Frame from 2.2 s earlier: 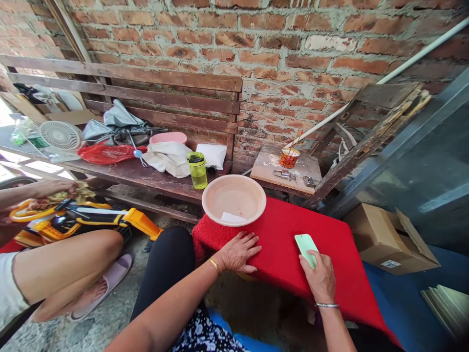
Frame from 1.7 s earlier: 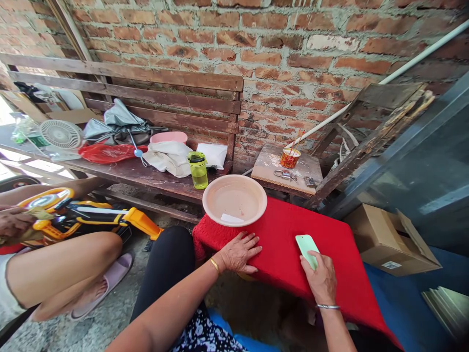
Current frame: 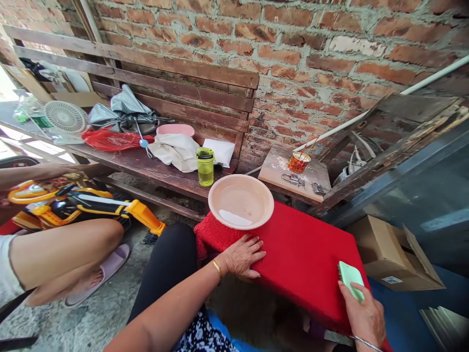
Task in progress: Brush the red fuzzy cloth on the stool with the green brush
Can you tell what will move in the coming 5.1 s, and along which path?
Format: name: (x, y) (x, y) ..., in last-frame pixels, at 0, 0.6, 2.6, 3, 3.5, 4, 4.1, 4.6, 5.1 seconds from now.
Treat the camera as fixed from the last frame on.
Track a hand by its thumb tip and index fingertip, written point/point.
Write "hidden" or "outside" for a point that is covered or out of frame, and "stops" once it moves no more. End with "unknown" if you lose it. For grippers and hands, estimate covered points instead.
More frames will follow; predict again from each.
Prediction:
light green scrub brush: (352, 281) (337, 273) (358, 296) (343, 278) (368, 291) (332, 274) (354, 286) (303, 264) (329, 268)
left hand: (260, 278)/(265, 253) (258, 277)/(263, 253) (251, 270)/(259, 249) stops
right hand: (338, 279)/(346, 283) (330, 276)/(334, 276) (353, 305)/(356, 301) (337, 285)/(338, 282) (356, 291)/(360, 292) (327, 283)/(329, 280) (344, 287)/(348, 286) (303, 276)/(303, 271) (322, 275)/(324, 273)

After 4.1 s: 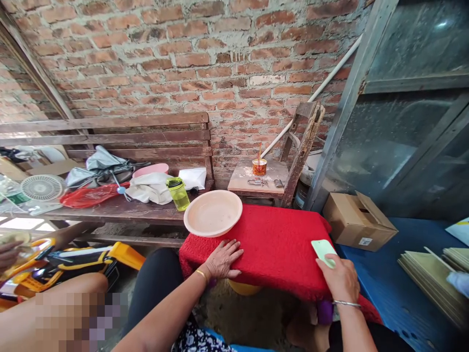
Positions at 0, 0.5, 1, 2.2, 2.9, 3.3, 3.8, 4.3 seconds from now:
light green scrub brush: (325, 253) (279, 250) (300, 245) (305, 246) (300, 246) (284, 247) (288, 247) (298, 245)
right hand: (317, 258)/(322, 257) (281, 261)/(281, 256) (295, 254)/(299, 252) (300, 253)/(303, 251) (295, 252)/(299, 252) (283, 257)/(285, 254) (285, 255)/(288, 253) (293, 251)/(298, 251)

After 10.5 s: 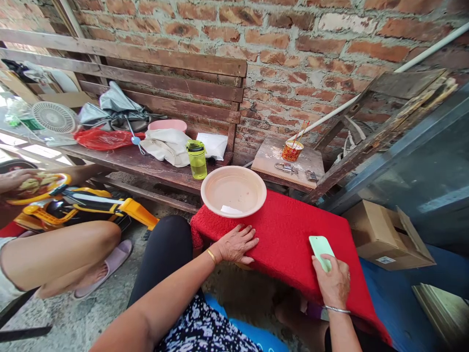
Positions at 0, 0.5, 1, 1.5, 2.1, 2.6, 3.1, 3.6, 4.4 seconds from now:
light green scrub brush: (322, 252) (323, 253) (343, 259) (315, 248) (353, 266) (319, 242) (309, 229) (317, 230) (351, 241)
right hand: (315, 257)/(321, 256) (316, 256)/(322, 257) (334, 259)/(341, 264) (307, 254)/(314, 252) (345, 265)/(353, 270) (313, 247)/(318, 246) (305, 236)/(308, 232) (311, 233)/(315, 229) (342, 239)/(349, 241)

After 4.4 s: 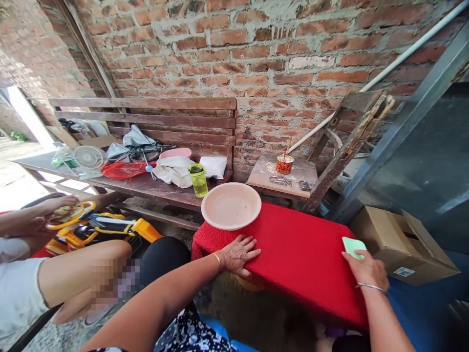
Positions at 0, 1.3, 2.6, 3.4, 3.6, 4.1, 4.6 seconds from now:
light green scrub brush: (355, 249) (282, 246) (311, 241) (305, 240) (275, 242) (321, 243) (292, 242)
right hand: (345, 247)/(354, 250) (280, 256)/(281, 251) (305, 245)/(310, 244) (300, 247)/(304, 244) (274, 254)/(274, 247) (314, 245)/(320, 246) (290, 252)/(292, 247)

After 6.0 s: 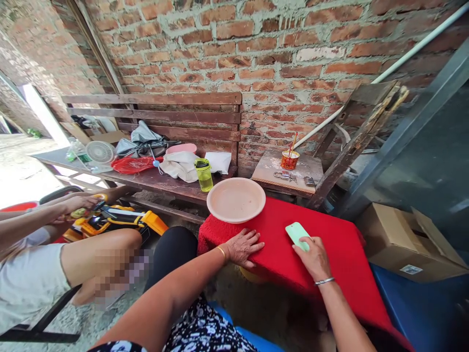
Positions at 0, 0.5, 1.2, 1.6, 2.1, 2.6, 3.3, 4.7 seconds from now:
light green scrub brush: (298, 236) (334, 240) (322, 239) (293, 237) (306, 236) stops
right hand: (295, 244)/(298, 241) (326, 243)/(332, 243) (316, 242)/(321, 242) (291, 247)/(293, 243) (301, 241)/(306, 241) (301, 241)/(306, 241) (299, 244)/(302, 242) (301, 246)/(304, 243)

